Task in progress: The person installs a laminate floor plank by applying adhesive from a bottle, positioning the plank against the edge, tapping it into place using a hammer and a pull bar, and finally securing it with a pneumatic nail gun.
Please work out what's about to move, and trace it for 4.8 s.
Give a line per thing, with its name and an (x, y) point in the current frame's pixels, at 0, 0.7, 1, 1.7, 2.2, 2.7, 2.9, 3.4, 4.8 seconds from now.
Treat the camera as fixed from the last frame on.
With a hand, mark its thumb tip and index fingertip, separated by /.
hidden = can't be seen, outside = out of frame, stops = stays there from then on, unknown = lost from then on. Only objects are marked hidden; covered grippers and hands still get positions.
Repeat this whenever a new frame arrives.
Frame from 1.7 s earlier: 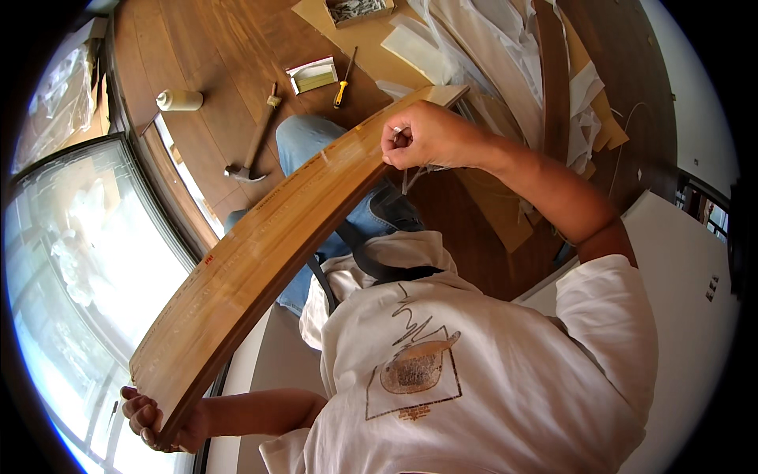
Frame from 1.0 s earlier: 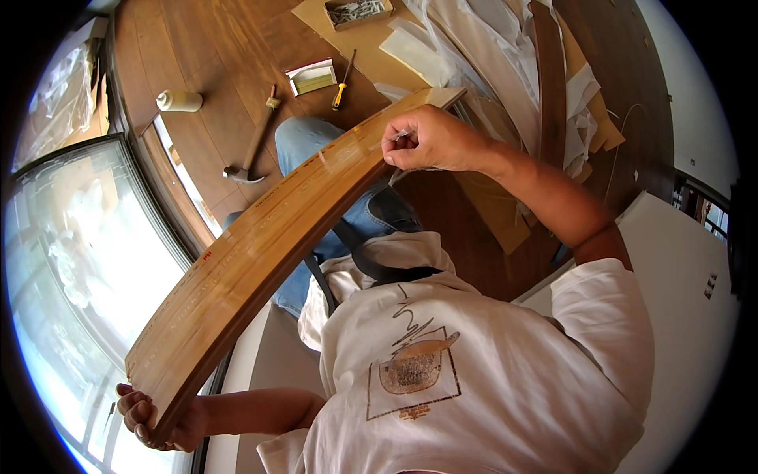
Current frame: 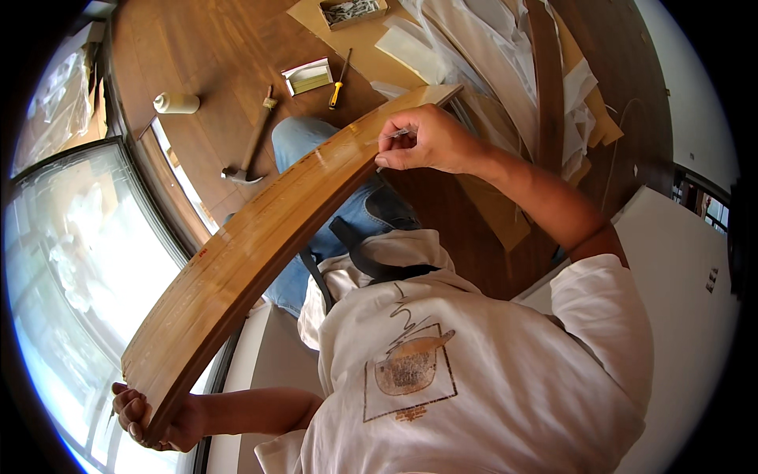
wooden laminate floor plank: (265, 237) (265, 235) (264, 236) (269, 232) (274, 230) (279, 225) (277, 225) (274, 225) (289, 206)
strip of clear tape: (396, 137) (401, 139) (398, 135) (407, 148) (413, 104) (435, 72) (423, 118) (400, 148) (514, 40)
left hand: (151, 429)/(134, 415) (147, 429)/(130, 409) (148, 428)/(130, 414) (154, 433)/(132, 418) (152, 431)/(131, 414) (152, 427)/(131, 413) (150, 427)/(127, 413) (148, 424)/(127, 410) (131, 406)/(133, 393)
right hand: (382, 163)/(387, 155) (388, 160)/(387, 153) (390, 151)/(390, 147) (395, 132)/(392, 135) (408, 73)/(416, 79) (438, 50)/(432, 50) (427, 127)/(408, 114) (418, 132)/(417, 125) outside

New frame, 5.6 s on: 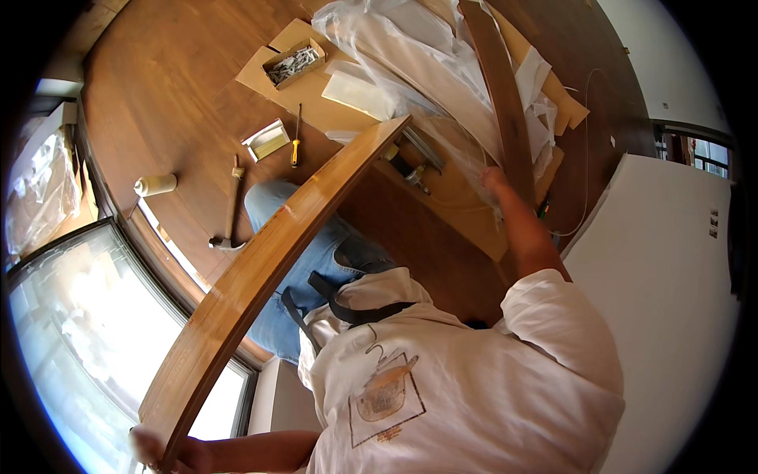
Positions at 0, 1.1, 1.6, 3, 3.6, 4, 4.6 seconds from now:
wooden laminate floor plank: (258, 268) (263, 282) (259, 280) (267, 266) (233, 332) (171, 285) (177, 234)
left hand: (158, 467)/(148, 445) outside/(152, 460) (161, 469)/(145, 451) (165, 421)/(172, 420) (173, 454)/(171, 449) (172, 392)/(173, 387) (254, 319)/(254, 307)
right hand: (481, 176)/(479, 175) (419, 50)/(415, 42) (432, 71)/(425, 72) (459, 106)/(453, 110) (325, 150)/(314, 152) (205, 106)/(194, 113) (133, 160)/(138, 148)

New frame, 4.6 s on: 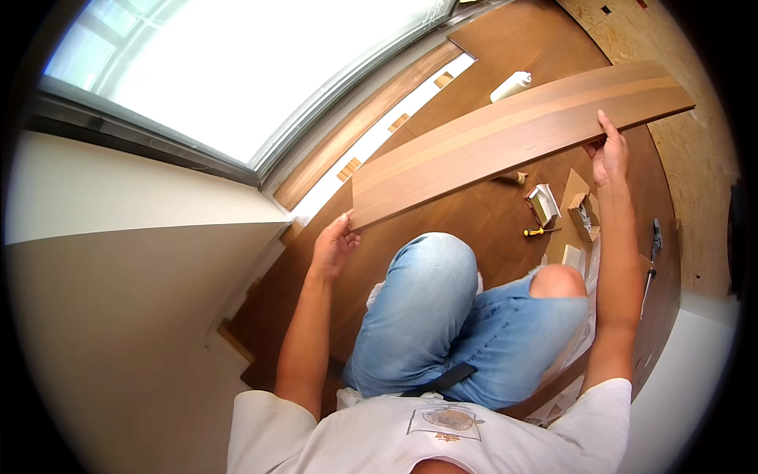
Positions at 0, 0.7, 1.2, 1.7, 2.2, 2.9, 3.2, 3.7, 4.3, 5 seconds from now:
wooden laminate floor plank: (509, 134) (393, 121) (374, 124) (378, 118) (375, 119) (377, 116) (380, 116) (379, 115) (386, 114) (364, 133)
left hand: (344, 215)/(355, 210) (308, 237)/(306, 230) (300, 233)/(294, 231) (291, 247)/(286, 247) (288, 250)/(284, 250) (291, 241)/(284, 247) (292, 247)/(284, 250) (292, 248)/(284, 253) (295, 244)/(286, 247) (316, 238)/(296, 237)
right hand: (599, 112)/(596, 111) (466, 71)/(464, 73) (437, 82)/(433, 83) (420, 94)/(415, 101) (413, 101)/(419, 117) (393, 79)/(396, 74) (393, 77)/(397, 72) (393, 68)/(401, 65) (394, 69)/(401, 66) (409, 70)/(404, 57)

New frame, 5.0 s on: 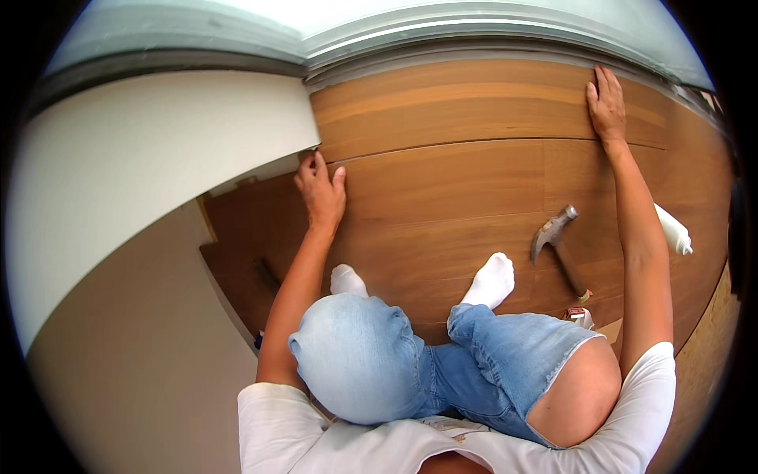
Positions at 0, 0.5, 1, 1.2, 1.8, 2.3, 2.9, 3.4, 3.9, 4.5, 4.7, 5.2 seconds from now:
flat metal pull bar: (267, 275) (267, 275) (260, 285) (282, 257) (463, 227) (496, 175) (513, 195) (529, 166) (516, 145) (499, 142) (497, 145) (498, 152)
blue cloth: hidden (262, 346) (262, 346) (262, 346) (262, 346) (262, 346) (276, 304) (461, 248) (481, 204) (501, 223) stops
left hand: (341, 171)/(319, 154) (280, 275)/(257, 270) (279, 284)/(257, 258) (291, 275)/(272, 235) (484, 209)/(443, 150) (262, 300)/(258, 297) (275, 325)/(266, 313) (423, 269)/(447, 258) (506, 239)/(514, 218) (499, 218)/(497, 218) (497, 221)/(491, 228) (495, 103)/(484, 60)
right hand: (591, 82)/(597, 65) (590, 232)/(605, 219) (559, 254)/(574, 238) (517, 269)/(531, 254) (442, 249)/(461, 237) (489, 212)/(503, 202) (499, 221)/(519, 207) (512, 192)/(526, 180) (504, 167)/(519, 156) (494, 166)/(521, 167) (534, 191)/(542, 192) (550, 261)/(563, 245)

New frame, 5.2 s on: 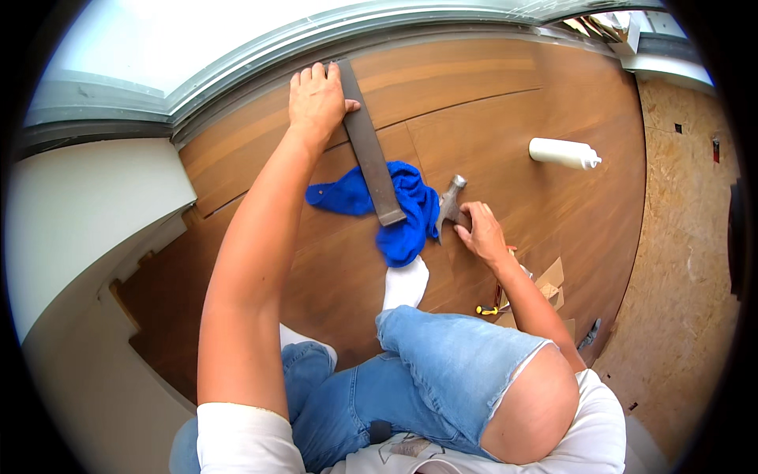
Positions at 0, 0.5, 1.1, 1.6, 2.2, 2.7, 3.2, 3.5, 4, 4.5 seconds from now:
flat metal pull bar: (367, 145) (368, 146) (364, 143) (363, 142) (366, 141) (368, 142) (364, 146) (361, 146) (371, 144) (372, 126)
claw hammer with wooden handle: (464, 220) (461, 168) (422, 171) (428, 181) (430, 183) (429, 171) (432, 187) (428, 183) (449, 193) (480, 206)
left hand: (353, 101)/(333, 65) (346, 124)/(334, 61) (343, 130)/(332, 62) (352, 126)/(330, 60) (358, 123)/(332, 60) (360, 123)/(336, 60) (352, 128)/(329, 62) (353, 127)/(329, 62) (366, 115)/(334, 62) (377, 96)/(345, 100)
right hand: (460, 227)/(466, 207) (447, 173)/(454, 166) (411, 188)/(416, 176) (417, 195)/(420, 181) (416, 193)/(420, 180) (416, 185)/(421, 172) (415, 195)/(415, 184) (417, 196)/(419, 183) (435, 188)/(443, 185) (468, 180)/(475, 191)

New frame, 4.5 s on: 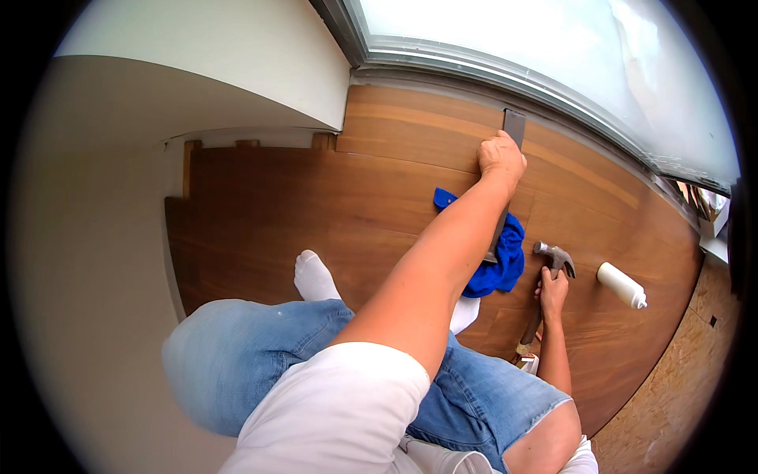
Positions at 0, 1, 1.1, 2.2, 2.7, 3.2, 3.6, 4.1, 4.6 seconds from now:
flat metal pull bar: (507, 178) (479, 221) (470, 218) (422, 118) (423, 122) (411, 124) (448, 172) (556, 261) (568, 291)
blue cloth: (497, 251) (497, 251) (497, 251) (497, 251) (497, 251) (497, 251) (497, 251) (497, 251) (466, 224)
left hand: (524, 158)/(499, 145) (537, 219)/(523, 230) (535, 219)/(520, 228) (429, 172)/(433, 147) (427, 172)/(434, 147) (418, 174)/(426, 149) (406, 171)/(410, 157) (451, 208)/(466, 183) (451, 228)/(459, 220)
right hand: (546, 266)/(546, 277) (538, 229)/(548, 191) (536, 225)/(545, 190) (464, 133)/(468, 116) (469, 128)/(467, 120) (460, 130)/(458, 121) (472, 207)/(486, 189) (544, 289)/(560, 290) (543, 311)/(550, 318)

